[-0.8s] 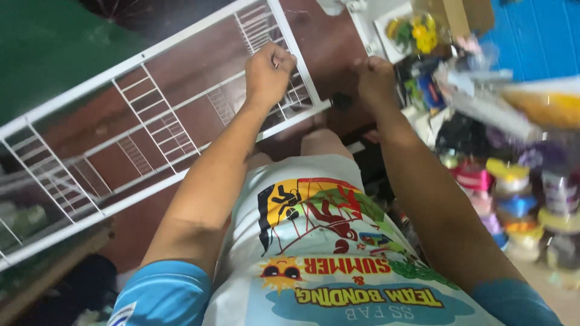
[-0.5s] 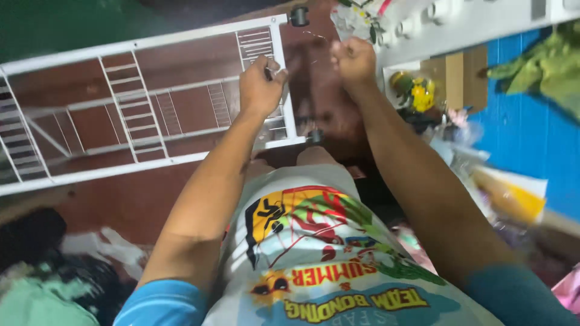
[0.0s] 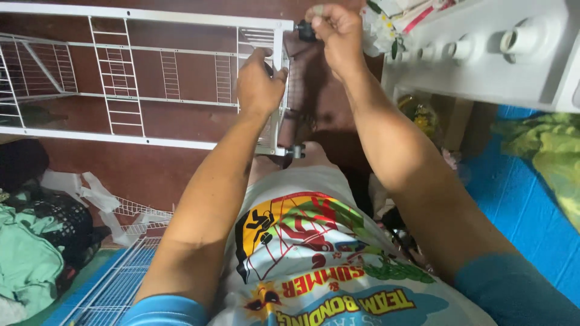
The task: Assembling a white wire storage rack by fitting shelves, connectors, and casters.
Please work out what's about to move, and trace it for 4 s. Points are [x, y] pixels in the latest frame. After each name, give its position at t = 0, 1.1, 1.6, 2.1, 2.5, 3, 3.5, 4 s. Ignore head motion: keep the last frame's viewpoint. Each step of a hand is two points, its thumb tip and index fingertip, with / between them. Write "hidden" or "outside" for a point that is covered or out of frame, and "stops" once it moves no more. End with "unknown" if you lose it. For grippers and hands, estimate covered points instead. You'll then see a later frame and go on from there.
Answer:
white wire storage rack: [127, 81] [134, 87] [129, 82] [128, 82] [134, 89] [134, 87] [132, 100] [178, 85]
left hand: [284, 71]/[270, 54] [291, 69]/[278, 46] [295, 46]/[302, 46] [241, 99]/[290, 74] [292, 72]/[319, 50] [296, 81]/[283, 53] [295, 77]/[277, 53] [256, 51]/[274, 54]
right hand: [313, 19]/[310, 13] [305, 37]/[301, 15] [304, 33]/[303, 15] [314, 24]/[314, 6] [313, 22]/[314, 6] [318, 20]/[316, 5] [334, 36]/[352, 12] [293, 76]/[295, 75]

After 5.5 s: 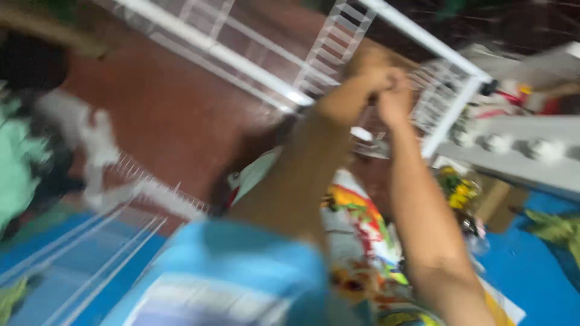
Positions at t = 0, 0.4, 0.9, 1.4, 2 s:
white wire storage rack: [290, 45] [293, 40] [273, 19] [258, 22] [253, 42]
left hand: [378, 57]/[376, 55] [379, 54]/[385, 46] [396, 53]/[397, 42] [361, 71]/[355, 62] [368, 67]/[368, 56]
right hand: [376, 84]/[380, 72] [370, 75]/[379, 61] [404, 67]/[406, 59] [385, 75]/[386, 74] [415, 68]/[405, 65]

